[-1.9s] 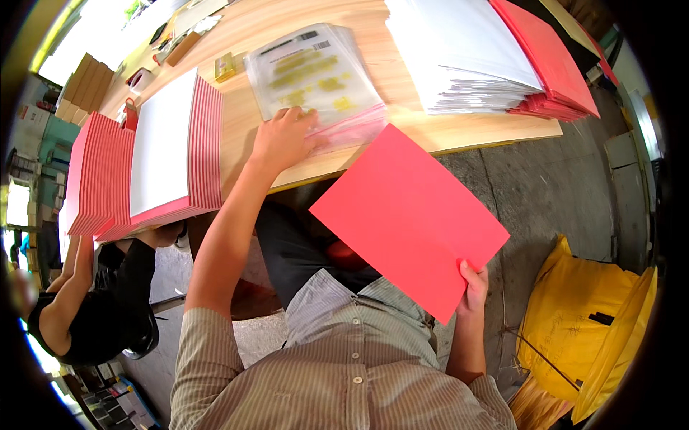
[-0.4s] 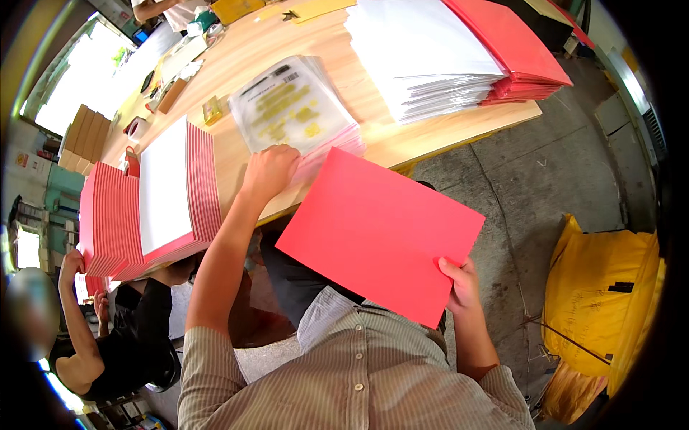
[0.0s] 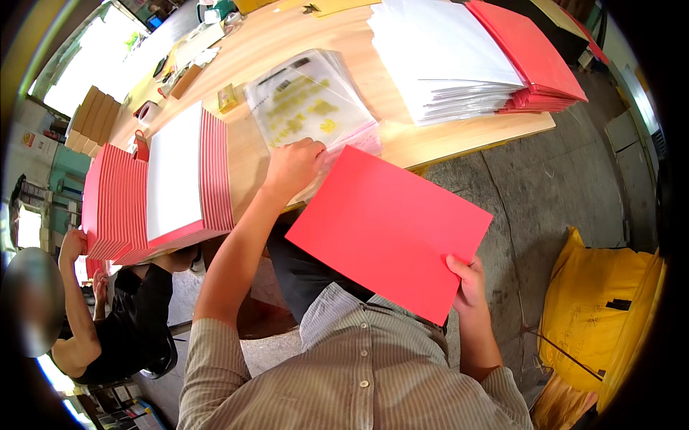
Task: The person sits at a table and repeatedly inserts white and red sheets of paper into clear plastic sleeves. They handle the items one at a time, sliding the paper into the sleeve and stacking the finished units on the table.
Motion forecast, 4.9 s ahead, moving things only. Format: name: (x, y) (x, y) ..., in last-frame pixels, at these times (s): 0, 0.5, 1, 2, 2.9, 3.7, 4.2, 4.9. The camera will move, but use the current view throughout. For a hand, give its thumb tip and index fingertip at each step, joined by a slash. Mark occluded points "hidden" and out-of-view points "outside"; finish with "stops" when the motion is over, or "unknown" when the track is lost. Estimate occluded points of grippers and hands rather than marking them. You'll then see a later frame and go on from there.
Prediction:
red paper sheet: (390, 231) (397, 218) (398, 213) (401, 214) (412, 230) (406, 219) (411, 215) (411, 206)
left hand: (322, 155)/(320, 153) (323, 170)/(324, 166) (317, 181)/(323, 173) (306, 186)/(314, 179) (312, 191)/(318, 183) (315, 196)/(319, 189) (320, 195)/(322, 185) (318, 195)/(223, 161)
right hand: (451, 257)/(445, 249) (452, 249)/(446, 241) (444, 250)/(441, 241) (444, 252)/(439, 241) (458, 272)/(455, 261) (443, 266)/(442, 253) (448, 255)/(446, 243) (446, 248)/(445, 231)

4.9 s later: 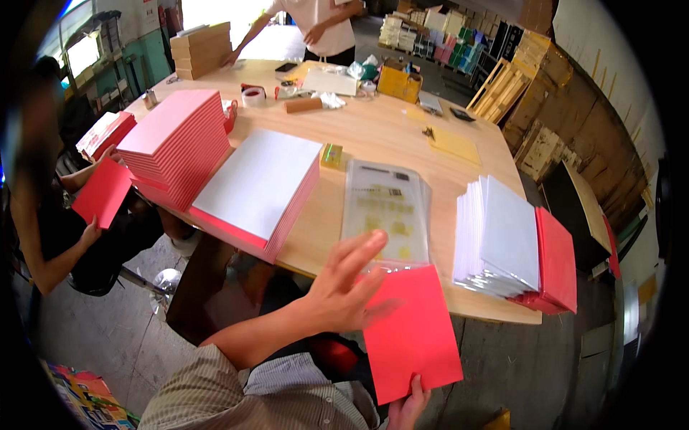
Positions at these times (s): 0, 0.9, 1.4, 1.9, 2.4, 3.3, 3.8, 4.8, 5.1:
red paper sheet: (411, 334) (407, 333) (402, 332) (406, 334) (406, 334) (402, 329) (400, 318) (394, 307) (399, 306)
clear plastic sleeve: (384, 217) (384, 217) (384, 217) (384, 217) (382, 221) (384, 223) (386, 237) (383, 241) (385, 245)
left hand: (397, 300)/(392, 252) (280, 316)/(283, 340) (286, 320)/(287, 337) (348, 290)/(358, 293) (351, 289)/(362, 292) (378, 295)/(379, 292) (381, 322)/(382, 319) (375, 313)/(378, 310) (384, 314)/(385, 310)
right hand: (420, 375)/(423, 364) (420, 374)/(426, 363) (419, 375)/(422, 365) (421, 375)/(422, 364) (422, 373)/(424, 363) (416, 368)/(417, 357) (411, 360)/(411, 348) (400, 350)/(404, 341) (402, 347)/(407, 337)

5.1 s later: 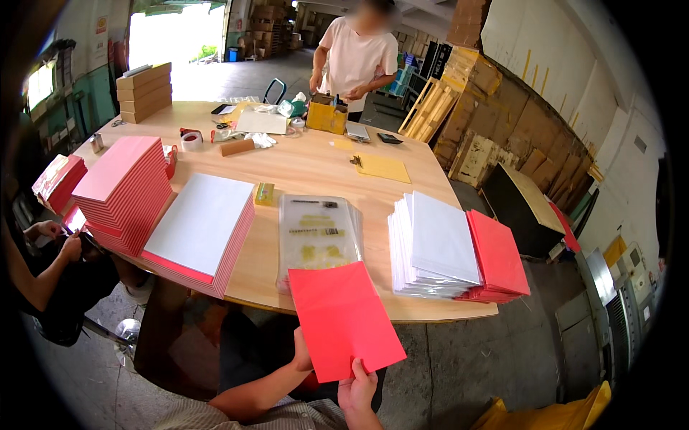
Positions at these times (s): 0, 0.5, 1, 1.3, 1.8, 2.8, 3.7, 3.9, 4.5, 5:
red paper sheet: (344, 321) (344, 319) (339, 316) (342, 311) (341, 302) (338, 298) (334, 267) stops
clear plastic sleeve: (323, 269) (322, 269) (321, 268) (324, 269) (333, 279) (333, 286) (331, 263) stops
left hand: (333, 331)/(333, 328) (319, 328)/(320, 324) (319, 327)/(321, 322) (324, 334)/(326, 330) (323, 341)/(326, 338) (325, 336)/(330, 334) (326, 320)/(332, 320) (322, 317)/(331, 320) (311, 314)/(319, 314) (299, 318)/(307, 319)
right hand: (358, 358)/(360, 349) (351, 356)/(354, 348) (352, 354)/(353, 345) (353, 346)/(355, 338) (355, 336)/(352, 330) (353, 339)/(350, 330) (350, 299)/(348, 292) (345, 297)/(344, 290) (335, 298)/(335, 292) (330, 300)/(327, 294)

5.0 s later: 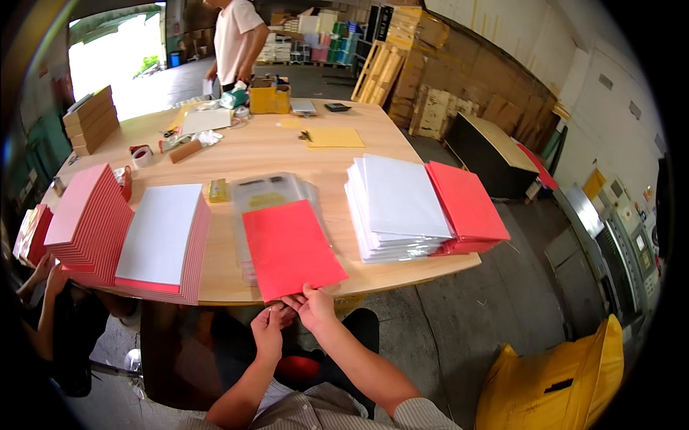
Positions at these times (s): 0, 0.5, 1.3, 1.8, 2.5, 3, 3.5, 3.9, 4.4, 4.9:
thin adhesive backing strip: hidden hidden hidden hidden (323, 299) (319, 303) (289, 314) (294, 313) stops
left hand: (276, 307)/(286, 306) (265, 315)/(271, 311) (390, 402)/(404, 371) (177, 311)/(102, 251) (307, 315)/(314, 300) (296, 313)/(301, 310) (342, 300)/(345, 292) (347, 296)/(344, 292) (350, 293)/(347, 292) (347, 300)/(347, 297)
right hand: (305, 283)/(301, 277) (323, 304)/(311, 298) (238, 394)/(239, 401) (313, 338)/(302, 343) (337, 297)/(333, 300) (344, 296)/(343, 297) (352, 295)/(349, 293) (358, 290)/(351, 294) stops

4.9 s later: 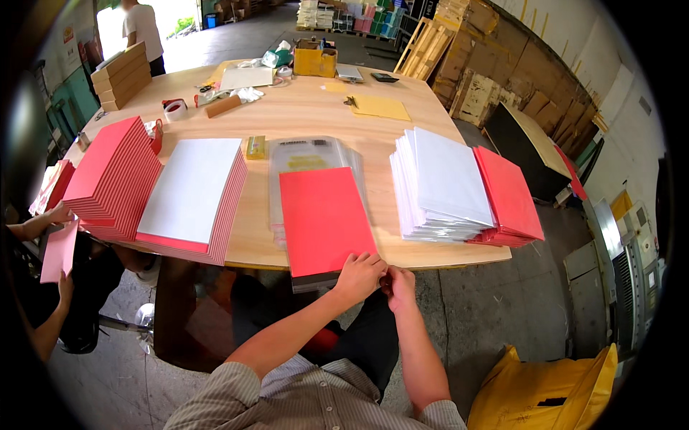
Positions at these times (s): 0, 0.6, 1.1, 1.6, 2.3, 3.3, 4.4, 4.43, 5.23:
thin adhesive backing strip: (325, 283) (228, 313) hidden hidden hidden hidden hidden hidden hidden
left hand: (378, 275)/(378, 273) (218, 335)/(217, 333) (191, 327)/(192, 328) (189, 329)/(183, 316) (300, 306)/(302, 278) (299, 277)/(297, 273) (301, 274)/(293, 275) (300, 274)/(292, 275) (300, 271)/(307, 280)
right hand: (387, 266)/(385, 267) (388, 266)/(382, 270) (391, 266)/(386, 268) (391, 269)/(387, 272) (383, 268)/(379, 271) (370, 264)/(373, 261) (376, 256)/(382, 256) (376, 255)/(382, 255) (345, 278)/(347, 262)

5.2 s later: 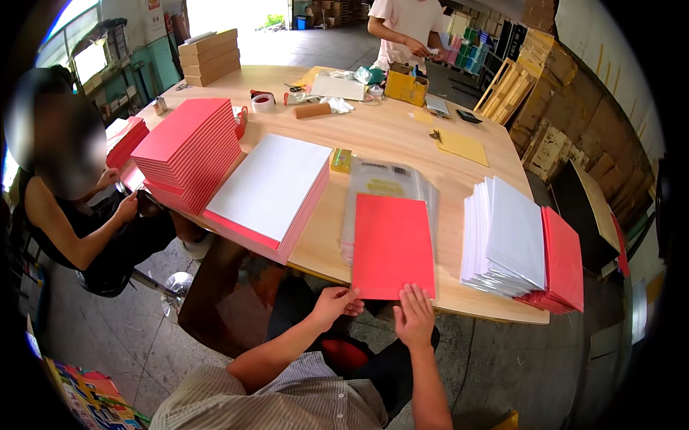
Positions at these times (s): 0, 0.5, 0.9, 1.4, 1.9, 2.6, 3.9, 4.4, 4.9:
red paper sheet: (393, 246) (391, 248) (393, 249) (429, 230) (572, 260) (564, 259) stops
clear plastic sleeve: (393, 246) (391, 248) (393, 249) (429, 230) (572, 260) (564, 259) stops
stack of clear plastic sleeves: (389, 193) (389, 193) (389, 193) (389, 193) (389, 193) (389, 193) (390, 222) stops
left hand: (357, 288)/(360, 299) (354, 283)/(357, 290) (363, 281)/(366, 275) (368, 289)/(373, 272) (363, 272)/(370, 248) (363, 274)/(369, 249) (367, 244)/(361, 218) (366, 260)/(364, 229) (368, 268)/(369, 239)
right hand: (398, 306)/(404, 291) (413, 313)/(413, 308) (407, 286)/(399, 288) (457, 285)/(449, 286) (576, 299)/(575, 298) (578, 301)/(568, 307) (415, 252)/(432, 241) (400, 277)/(430, 253) (399, 280)/(428, 252)

